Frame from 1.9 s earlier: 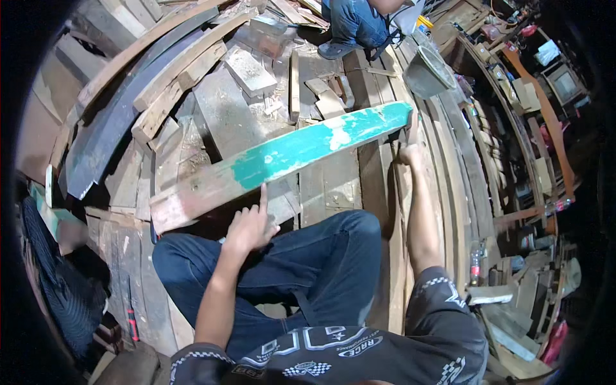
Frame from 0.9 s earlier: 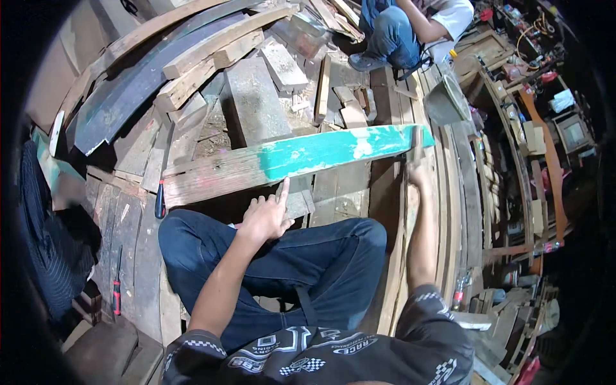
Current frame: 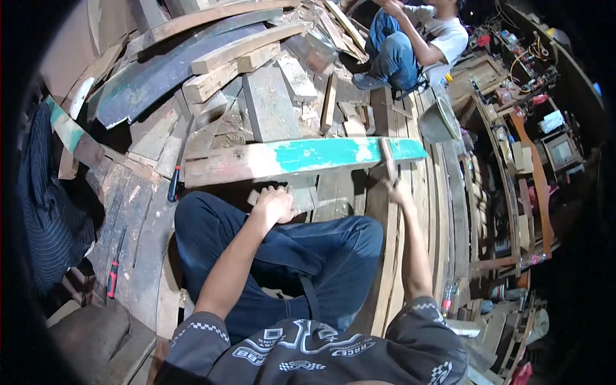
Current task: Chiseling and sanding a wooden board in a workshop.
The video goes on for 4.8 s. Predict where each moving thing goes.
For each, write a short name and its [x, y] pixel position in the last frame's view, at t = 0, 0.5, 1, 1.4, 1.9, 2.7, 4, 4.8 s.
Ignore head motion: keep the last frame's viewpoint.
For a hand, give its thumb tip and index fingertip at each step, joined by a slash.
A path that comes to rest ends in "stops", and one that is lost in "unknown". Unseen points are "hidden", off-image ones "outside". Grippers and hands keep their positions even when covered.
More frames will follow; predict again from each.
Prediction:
wooden sanding block: [388, 161] [373, 162] [334, 172] [349, 165] [320, 164] [332, 168] [308, 171] [344, 156]
left hand: [297, 209]/[288, 183] [293, 208]/[282, 189] [292, 210]/[281, 190] [291, 207]/[281, 188] [290, 208]/[279, 192] [291, 210]/[281, 194] [287, 206]/[275, 190] [279, 197]/[264, 188]
right hand: [385, 178]/[393, 180] [373, 183]/[379, 184] [350, 192]/[357, 190] [351, 189]/[363, 183] [331, 186]/[338, 163] [343, 194]/[344, 165] [329, 188]/[341, 191] [339, 181]/[348, 183]

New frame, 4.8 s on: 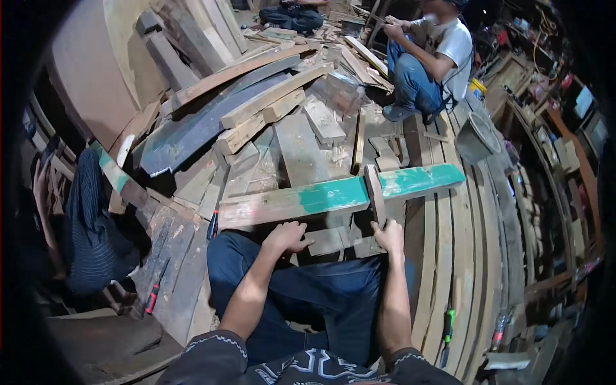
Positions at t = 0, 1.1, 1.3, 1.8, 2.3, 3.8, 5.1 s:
wooden sanding block: [375, 195] [349, 195] [339, 197] [339, 196] [331, 190] [371, 195] [346, 198]
left hand: [312, 240]/[299, 232] [384, 278]/[388, 269] [394, 312]/[414, 278] [405, 321]/[416, 307] [395, 330]/[399, 317] [391, 271]/[400, 262] [372, 345]/[410, 333]
right hand: [372, 221]/[383, 222] [329, 216]/[347, 219] [320, 221]/[339, 221] [320, 217]/[341, 217] [309, 217]/[330, 216] [315, 215]/[331, 215] [322, 219]/[342, 218]

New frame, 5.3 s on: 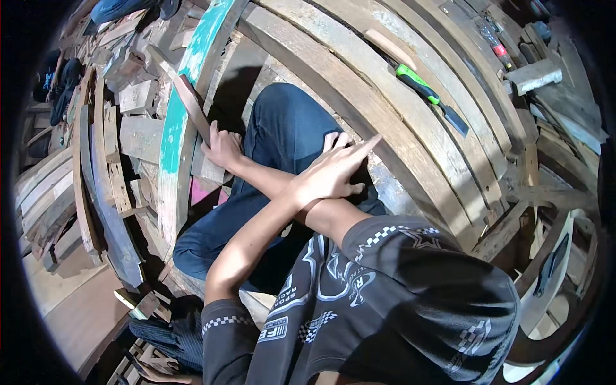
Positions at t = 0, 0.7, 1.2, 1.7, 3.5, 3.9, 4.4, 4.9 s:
left hand: [358, 184]/[377, 129] [359, 186]/[384, 135] [357, 185]/[380, 136] [357, 168]/[376, 144] [366, 183]/[367, 176] [372, 167]/[370, 161] [374, 175]/[370, 168] [273, 109]/[261, 96]

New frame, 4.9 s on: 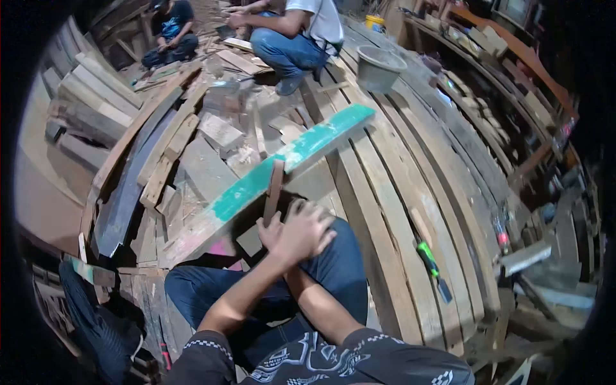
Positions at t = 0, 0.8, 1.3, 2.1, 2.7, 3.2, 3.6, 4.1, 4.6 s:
wooden sanding block: [274, 191] [291, 187] [295, 176] [264, 198] [262, 207] [288, 176] [280, 186] [277, 189] [275, 188]
left hand: [333, 232]/[329, 218] [222, 215]/[215, 209] [213, 212]/[206, 209] [213, 212]/[207, 210] [217, 216]/[210, 214] [216, 214]/[209, 213] [217, 216]/[210, 215] [217, 216]/[210, 214] [241, 229]/[240, 229]
right hand: [259, 215]/[270, 214] [276, 213]/[288, 210] [287, 204]/[300, 197] [283, 213]/[277, 191] [283, 221]/[276, 198] [299, 192]/[304, 174] [290, 206]/[297, 185] [290, 208]/[295, 188] [287, 207]/[292, 185]

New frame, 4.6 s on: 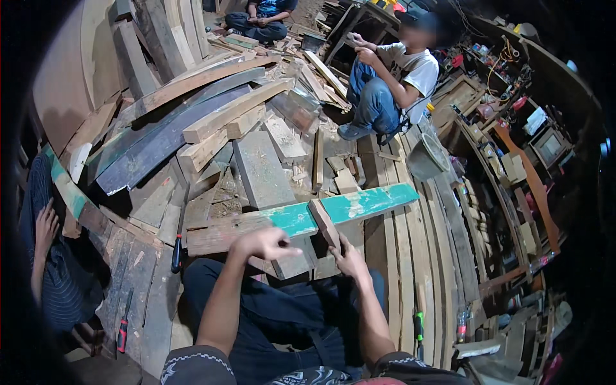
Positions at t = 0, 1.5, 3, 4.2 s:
wooden sanding block: [324, 224] [314, 201] [316, 203] [314, 235]
left hand: [298, 252]/[284, 249] [359, 279]/[363, 284] [339, 250]/[348, 255] [278, 200]/[268, 199]
right hand: [331, 246]/[340, 229] [319, 216]/[326, 211] [318, 221]/[328, 211] [321, 254]/[330, 239]

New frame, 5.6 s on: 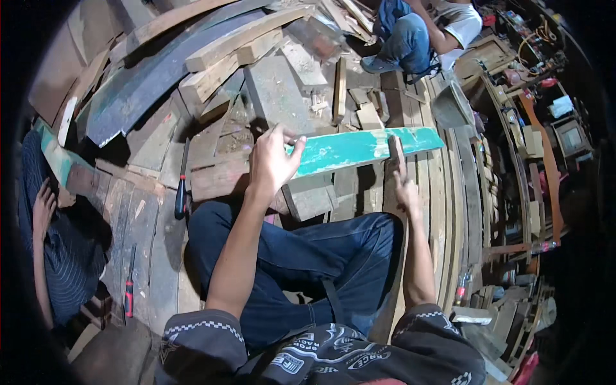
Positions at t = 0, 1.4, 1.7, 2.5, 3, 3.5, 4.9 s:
wooden sanding block: [398, 159] [367, 160] [367, 153] [304, 154] [300, 159] [299, 158] [308, 166]
left hand: [302, 136]/[291, 134] [302, 144]/[291, 142] [298, 141]/[287, 137] [292, 133]/[282, 127] [294, 133]/[282, 129] [287, 129]/[279, 128] [287, 134]/[276, 136]
right hand: [395, 171]/[401, 182] [372, 174]/[381, 181] [360, 169]/[371, 176] [304, 176]/[321, 181] [299, 182]/[317, 185] [301, 180]/[319, 186] [309, 189]/[326, 193]

